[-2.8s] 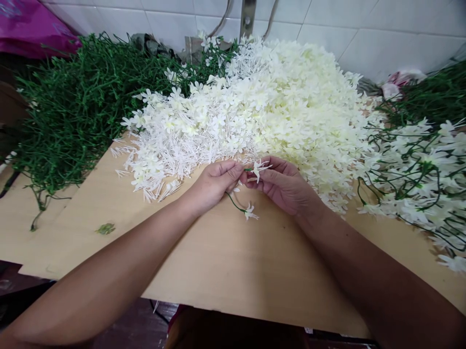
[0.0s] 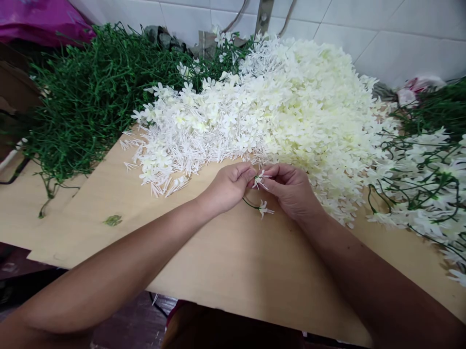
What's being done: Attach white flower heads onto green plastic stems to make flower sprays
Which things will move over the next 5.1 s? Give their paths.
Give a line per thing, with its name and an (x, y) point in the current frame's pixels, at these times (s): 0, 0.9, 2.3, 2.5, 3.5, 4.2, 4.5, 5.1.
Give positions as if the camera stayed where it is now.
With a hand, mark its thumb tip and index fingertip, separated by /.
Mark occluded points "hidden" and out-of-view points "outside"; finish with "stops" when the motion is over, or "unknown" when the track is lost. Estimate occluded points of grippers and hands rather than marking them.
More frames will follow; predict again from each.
left hand: (256, 170)/(249, 186) (258, 168)/(249, 187) (257, 166)/(258, 178) (258, 170)/(259, 180) (259, 184)/(261, 192) (263, 188)/(264, 192) (263, 190)/(262, 195) (262, 190)/(260, 195)

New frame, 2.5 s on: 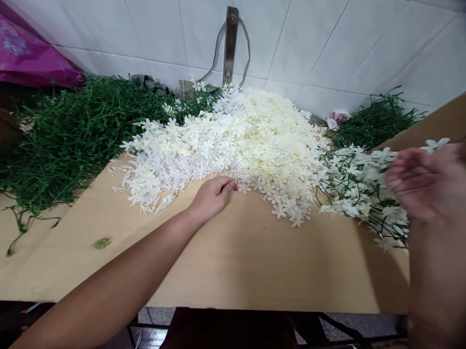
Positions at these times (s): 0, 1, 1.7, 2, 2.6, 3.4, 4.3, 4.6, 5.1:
branched green plastic stem: hidden hidden hidden hidden hidden hidden (212, 134) (236, 168) (242, 191)
left hand: (234, 182)/(237, 191) (238, 194)/(240, 200) (241, 196)/(242, 201) (241, 198)/(241, 203) (240, 198)/(240, 204) (239, 198)/(239, 203) (233, 174)/(239, 173) (236, 173)/(237, 178) (228, 174)/(217, 176)
right hand: (414, 147)/(393, 159) (192, 150)/(184, 153) (208, 175)/(204, 173) (215, 148)/(218, 152) (206, 103)/(203, 106) (198, 106)/(197, 111) (231, 125)/(229, 133) (256, 187)/(253, 195) (259, 224)/(255, 230)

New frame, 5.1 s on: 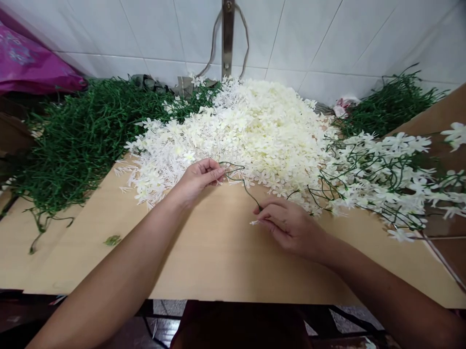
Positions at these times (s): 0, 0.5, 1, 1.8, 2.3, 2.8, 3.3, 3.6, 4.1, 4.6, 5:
branched green plastic stem: (245, 186) (228, 210) (228, 213) (223, 208) (221, 204) (223, 203) (224, 210) (224, 209) (223, 208) (224, 208) (214, 199)
white flower head: hidden hidden hidden hidden (248, 161) (245, 175) (239, 179) (239, 177) (244, 175) (240, 176) (216, 212)
left hand: (230, 169)/(219, 172) (239, 184)/(238, 181) (248, 189)/(248, 189) (244, 180)/(240, 189) (235, 177)/(236, 170) (234, 173)/(233, 181) (244, 182)/(239, 193) (241, 183)/(236, 194) (235, 177)/(236, 175) (236, 179)/(235, 182) (209, 159)/(208, 160)
right hand: (264, 218)/(260, 224) (258, 195)/(259, 200) (248, 194)/(251, 195) (246, 165)/(245, 169) (247, 161)/(248, 164) (244, 171)/(248, 175) (245, 177)/(248, 182) (242, 179)/(246, 183) (241, 174)/(249, 178) (238, 176)/(240, 172) (220, 206)/(220, 213)

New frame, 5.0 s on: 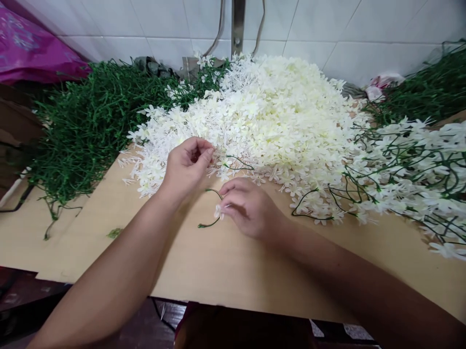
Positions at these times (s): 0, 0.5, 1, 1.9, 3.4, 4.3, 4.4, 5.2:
branched green plastic stem: (218, 196) (227, 194) (236, 180) (222, 202) (224, 211) (224, 211) (222, 210) (225, 205)
white flower head: (219, 210) (234, 196) (248, 176) (248, 175) (243, 185) (246, 182) (245, 180) (248, 176)
left hand: (213, 151)/(212, 152) (222, 185)/(225, 183) (237, 168)/(237, 165) (235, 173)/(240, 182) (235, 185)/(237, 196) (243, 182)/(240, 195) stops
right hand: (224, 205)/(224, 212) (234, 192)/(234, 201) (245, 176)/(252, 177) (242, 178)/(253, 177) (246, 185)/(250, 188) (248, 182)/(251, 186) (245, 183)/(249, 183) (249, 178)/(253, 183)

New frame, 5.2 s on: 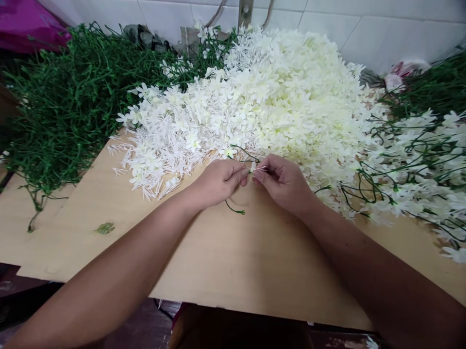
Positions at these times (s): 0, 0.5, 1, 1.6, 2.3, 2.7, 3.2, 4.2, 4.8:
branched green plastic stem: (226, 201) (220, 204) (218, 205) (221, 203) (221, 204) (221, 205) (219, 205) (259, 179) (241, 191)
white flower head: (253, 170) (252, 172) (251, 172) (255, 173) (255, 178) (255, 181) (251, 183) (292, 167) (261, 183)
left hand: (246, 172)/(242, 187) (246, 177)/(237, 190) (249, 175)/(241, 188) (251, 172)/(251, 185) (263, 176)/(254, 192) (253, 177)/(248, 192) (248, 176)/(239, 188) (255, 169)/(246, 181) (255, 176)/(247, 186)
right hand: (255, 172)/(258, 177) (249, 179)/(254, 183) (245, 173)/(256, 175) (258, 171)/(255, 170) (255, 180)/(258, 176) (248, 185)/(260, 179) (248, 183)/(258, 182) (291, 166)/(300, 165) (290, 163)/(283, 163)

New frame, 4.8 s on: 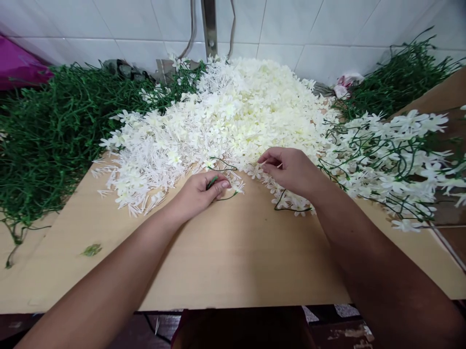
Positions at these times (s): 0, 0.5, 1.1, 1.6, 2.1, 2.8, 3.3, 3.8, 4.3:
branched green plastic stem: (221, 197) (217, 202) (212, 214) (212, 213) (209, 213) (210, 214) (210, 214) (210, 214) (217, 214)
white flower head: (238, 187) (239, 188) (241, 202) (238, 195) (237, 195) (238, 197) (238, 197) (239, 197) (246, 199)
white flower head: hidden hidden (254, 154) (234, 175) (231, 174) (228, 175) (226, 178) (228, 178) (227, 183)
left hand: (231, 182)/(226, 192) (227, 179)/(229, 180) (225, 177)/(226, 180) (224, 179)/(228, 181) (226, 174)/(227, 173) (235, 175)/(230, 171) (235, 177)/(229, 174) (222, 178)/(215, 185) (216, 189)/(214, 188)
right hand: (262, 167)/(257, 168) (261, 158)/(255, 161) (255, 152)/(256, 155) (237, 174)/(239, 174) (236, 173)/(237, 172) (235, 174)/(237, 175) (232, 176)/(233, 175) (223, 178)/(236, 179) (223, 185)/(232, 184)

